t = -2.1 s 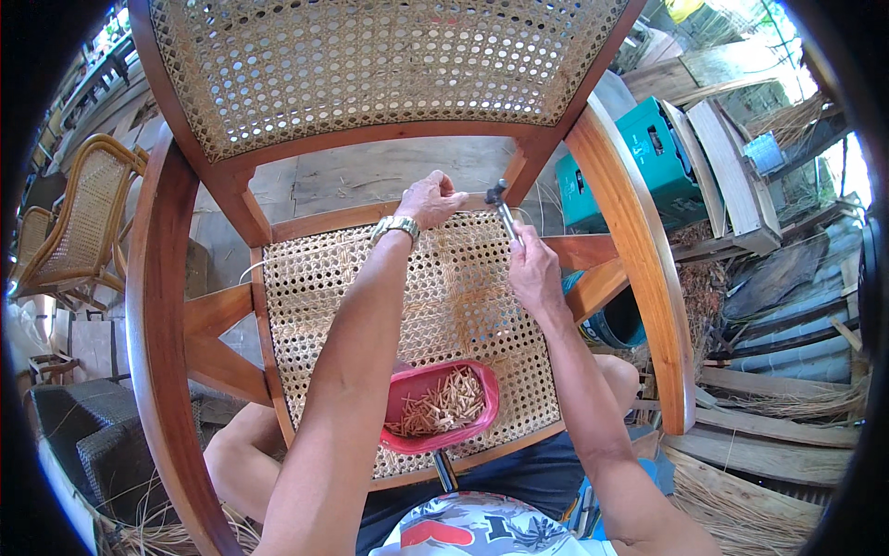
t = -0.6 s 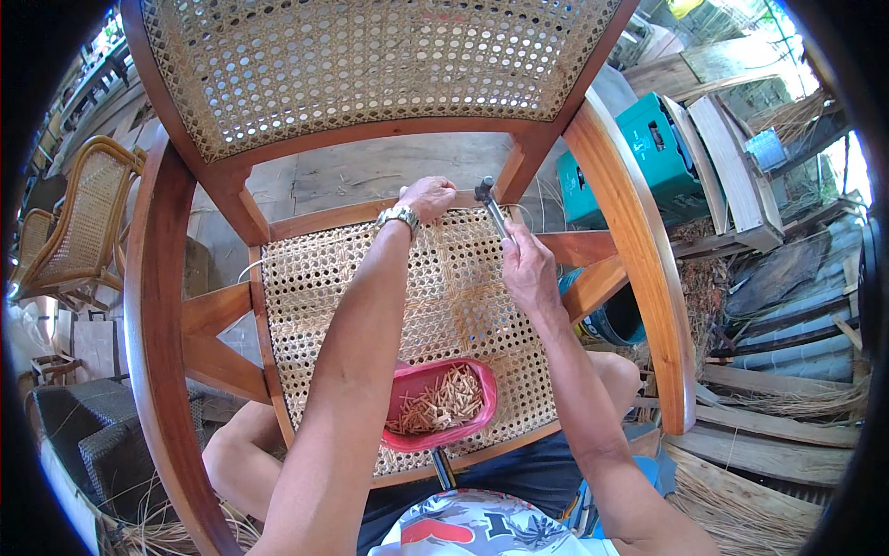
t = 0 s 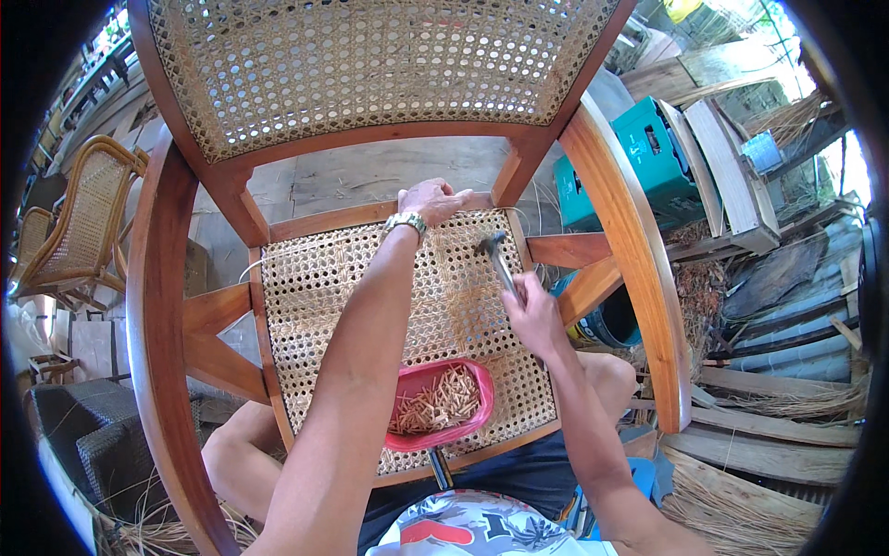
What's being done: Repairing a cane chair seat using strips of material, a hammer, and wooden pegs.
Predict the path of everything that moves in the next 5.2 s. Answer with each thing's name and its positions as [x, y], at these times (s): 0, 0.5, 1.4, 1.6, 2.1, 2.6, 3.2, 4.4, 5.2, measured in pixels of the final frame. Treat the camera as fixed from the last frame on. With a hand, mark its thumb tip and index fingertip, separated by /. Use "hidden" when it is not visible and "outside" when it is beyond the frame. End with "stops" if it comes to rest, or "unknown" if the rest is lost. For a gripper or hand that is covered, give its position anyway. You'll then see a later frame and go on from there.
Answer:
small metal hammer: [506, 277] [515, 329] [508, 323] stops
thin cane binding strip: [465, 210] [470, 209] [392, 211] stops
small wooden peg: hidden hidden hidden hidden [458, 396] [462, 402] [474, 429] [474, 383] [474, 263]
left hand: [472, 196]/[449, 199] [474, 210]/[442, 194] [339, 331]/[336, 313] [344, 330]/[343, 317] [435, 422]/[429, 379] [461, 419]/[468, 390] [470, 444]/[481, 413] [462, 399]/[470, 392] [469, 276]/[469, 268]
right hand: [508, 293]/[514, 281] [510, 344]/[516, 325] [448, 396]/[451, 390] [437, 394]/[441, 387] [455, 403]/[455, 398] [462, 403]/[456, 403] [483, 424]/[471, 422] [472, 391]/[465, 389] [480, 267]/[476, 262]

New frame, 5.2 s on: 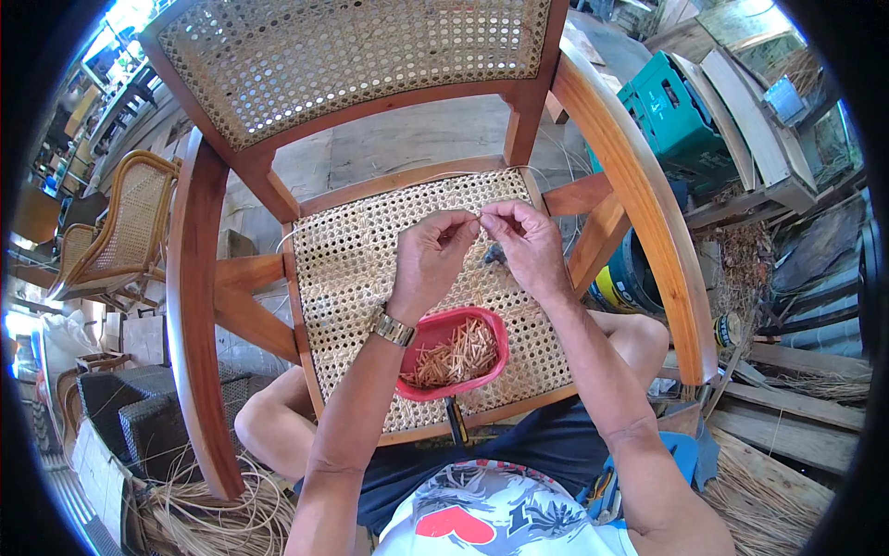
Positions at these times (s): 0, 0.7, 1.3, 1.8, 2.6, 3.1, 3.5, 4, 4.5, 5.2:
thin cane binding strip: [417, 186] [417, 186] [471, 176] [476, 172] [476, 172] [474, 170] [472, 172] [466, 176] stops
small wooden peg: [478, 215] [493, 185] [485, 172] [482, 167] [482, 171] [481, 168] [480, 168] [479, 174] [481, 177] hidden
left hand: [474, 228]/[475, 221] [486, 192]/[486, 187] [458, 173]/[457, 172] [475, 166]/[470, 166] [476, 163]/[475, 168] [479, 156]/[479, 163] [479, 155]/[480, 162] [451, 168]/[442, 170] [453, 184]/[441, 194] [455, 183]/[449, 187]
right hand: [483, 218]/[480, 215] [498, 187]/[499, 184] [487, 170]/[487, 167] [485, 172]/[481, 169] [489, 177]/[483, 173] [485, 174]/[484, 173] [484, 174]/[485, 173] [483, 172]/[484, 173] stops

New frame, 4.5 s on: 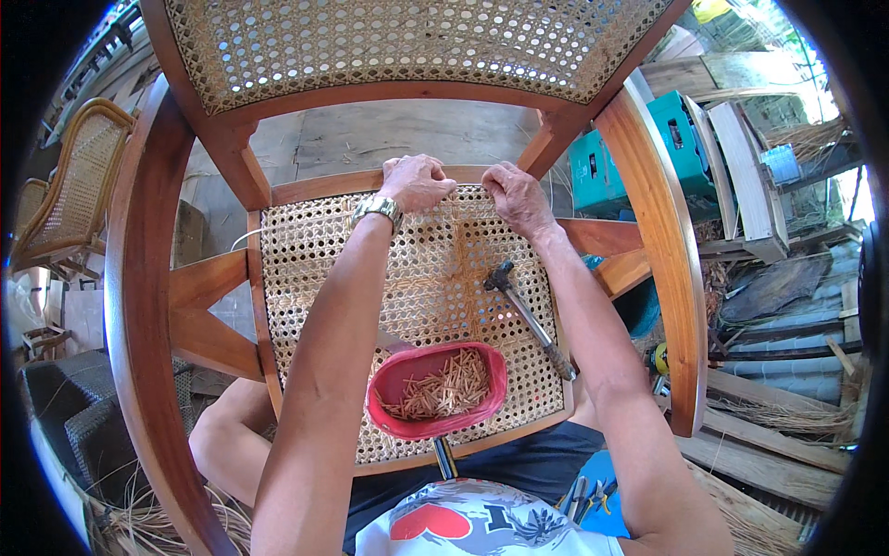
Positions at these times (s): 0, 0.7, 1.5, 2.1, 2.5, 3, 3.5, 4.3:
small metal hammer: [531, 318] [531, 318] [532, 282] [512, 224] [509, 219] [515, 213] [521, 204] [523, 218]
right hand: [486, 184]/[487, 181] [479, 183]/[480, 180] [538, 319]/[544, 311] [514, 250]/[523, 217] [511, 243]/[518, 210] [520, 240]/[527, 202] [527, 237]/[531, 208] [528, 242]/[532, 214]

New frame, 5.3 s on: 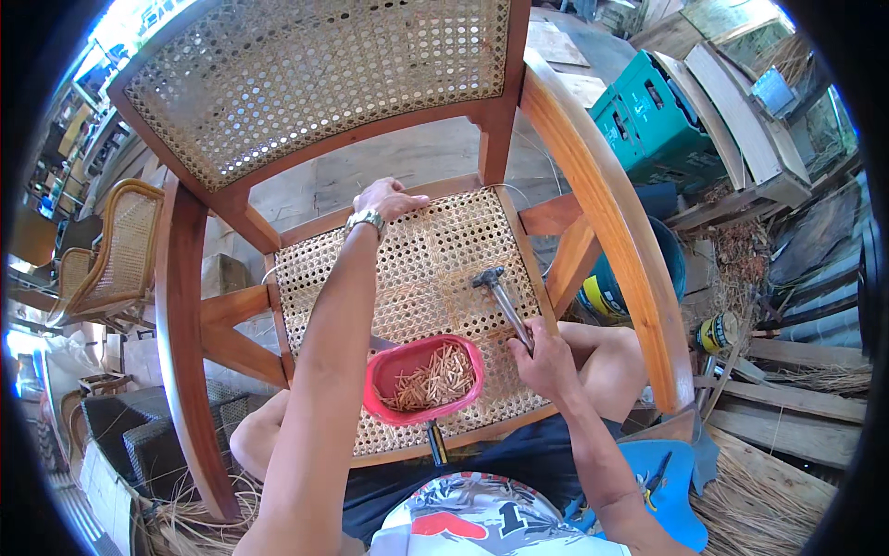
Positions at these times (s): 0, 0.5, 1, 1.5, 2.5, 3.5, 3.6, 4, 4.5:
thin cane binding strip: [428, 200] [386, 202] stops
left hand: [427, 204]/[398, 192] [299, 286]/[297, 276] [324, 400]/[321, 389] [343, 389]/[334, 380] [340, 395]/[329, 386] [351, 395]/[339, 385] stops
right hand: [514, 342]/[525, 329] [529, 339]/[535, 312] [528, 347]/[538, 347] [531, 357]/[533, 349] [524, 342]/[527, 337] [573, 356]/[578, 346] [586, 357]/[590, 348] [509, 364]/[509, 349] [505, 283]/[507, 267]

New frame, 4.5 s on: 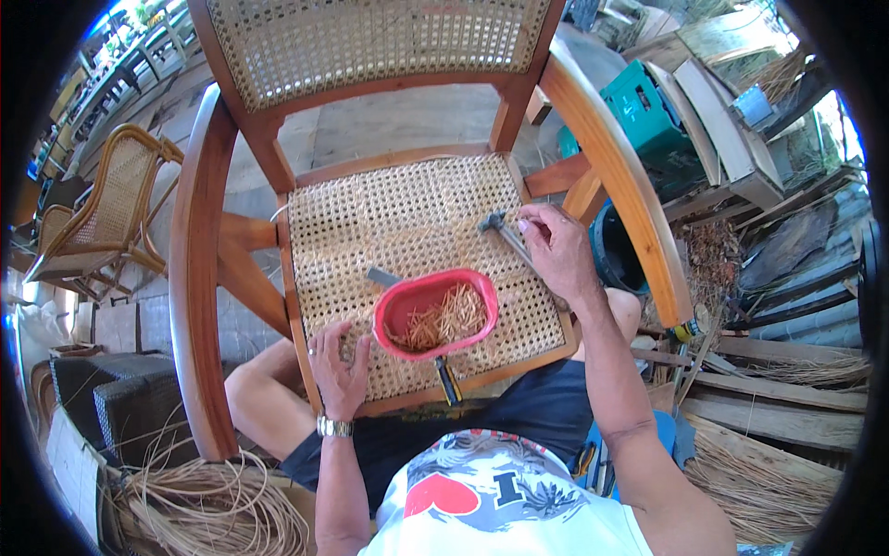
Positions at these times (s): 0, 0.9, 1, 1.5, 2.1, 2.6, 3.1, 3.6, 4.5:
few small wooden pegs: hidden hidden hidden hidden [457, 304] [460, 305] [456, 297] [438, 312] [431, 325]
left hand: [363, 342]/[347, 328] [369, 338]/[352, 325] [369, 339]/[352, 326] [369, 339]/[351, 324] [369, 339]/[352, 324] [368, 338]/[352, 324] [367, 339]/[350, 325] [392, 340]/[379, 325] [424, 336]/[422, 328]
right hand: [525, 225]/[526, 213] [462, 309]/[456, 300] [456, 308]/[454, 300] [430, 331]/[421, 319] [471, 301]/[464, 300] [469, 310]/[453, 296] [462, 302]/[453, 296] [451, 319]/[447, 314] [434, 336]/[427, 304]

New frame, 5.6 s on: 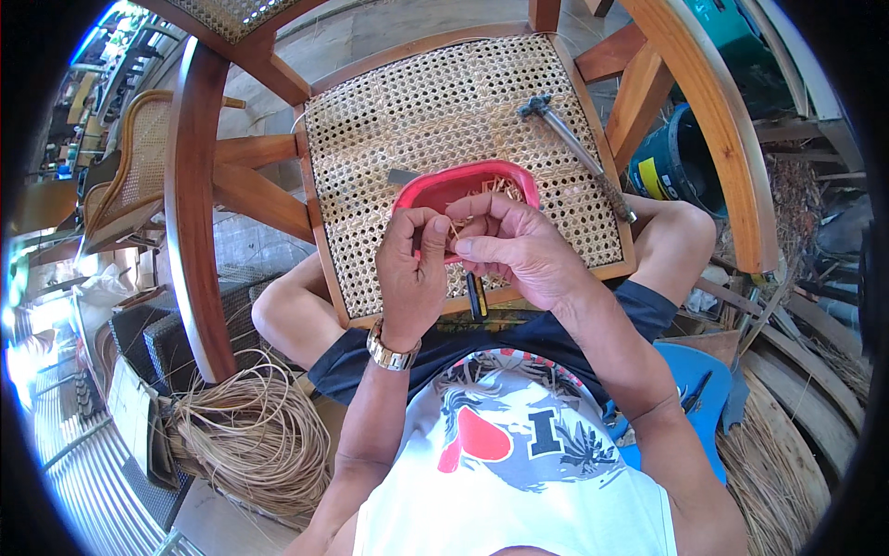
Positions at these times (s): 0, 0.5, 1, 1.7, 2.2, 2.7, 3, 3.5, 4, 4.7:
few small wooden pegs: [453, 231] [479, 230] [518, 199] hidden hidden hidden hidden hidden hidden hidden
red glue squeeze bottle: hidden hidden hidden hidden hidden hidden [660, 285] hidden hidden [729, 401]
left hand: [440, 220]/[438, 224] [315, 234]/[321, 245] [250, 285]/[246, 287] [361, 212]/[348, 193] [332, 219]/[319, 205] [353, 208]/[338, 196] [348, 204]/[329, 193] [363, 222]/[349, 208] [356, 260]/[347, 250] [353, 241]/[347, 235]
right hand: [464, 238]/[450, 216] [488, 238]/[475, 214] [528, 200]/[525, 192] [432, 210]/[431, 200] [679, 254]/[680, 243] [650, 206]/[651, 215] [732, 232]/[724, 221] [598, 265]/[607, 260] [610, 277]/[618, 275] [699, 412]/[709, 357]

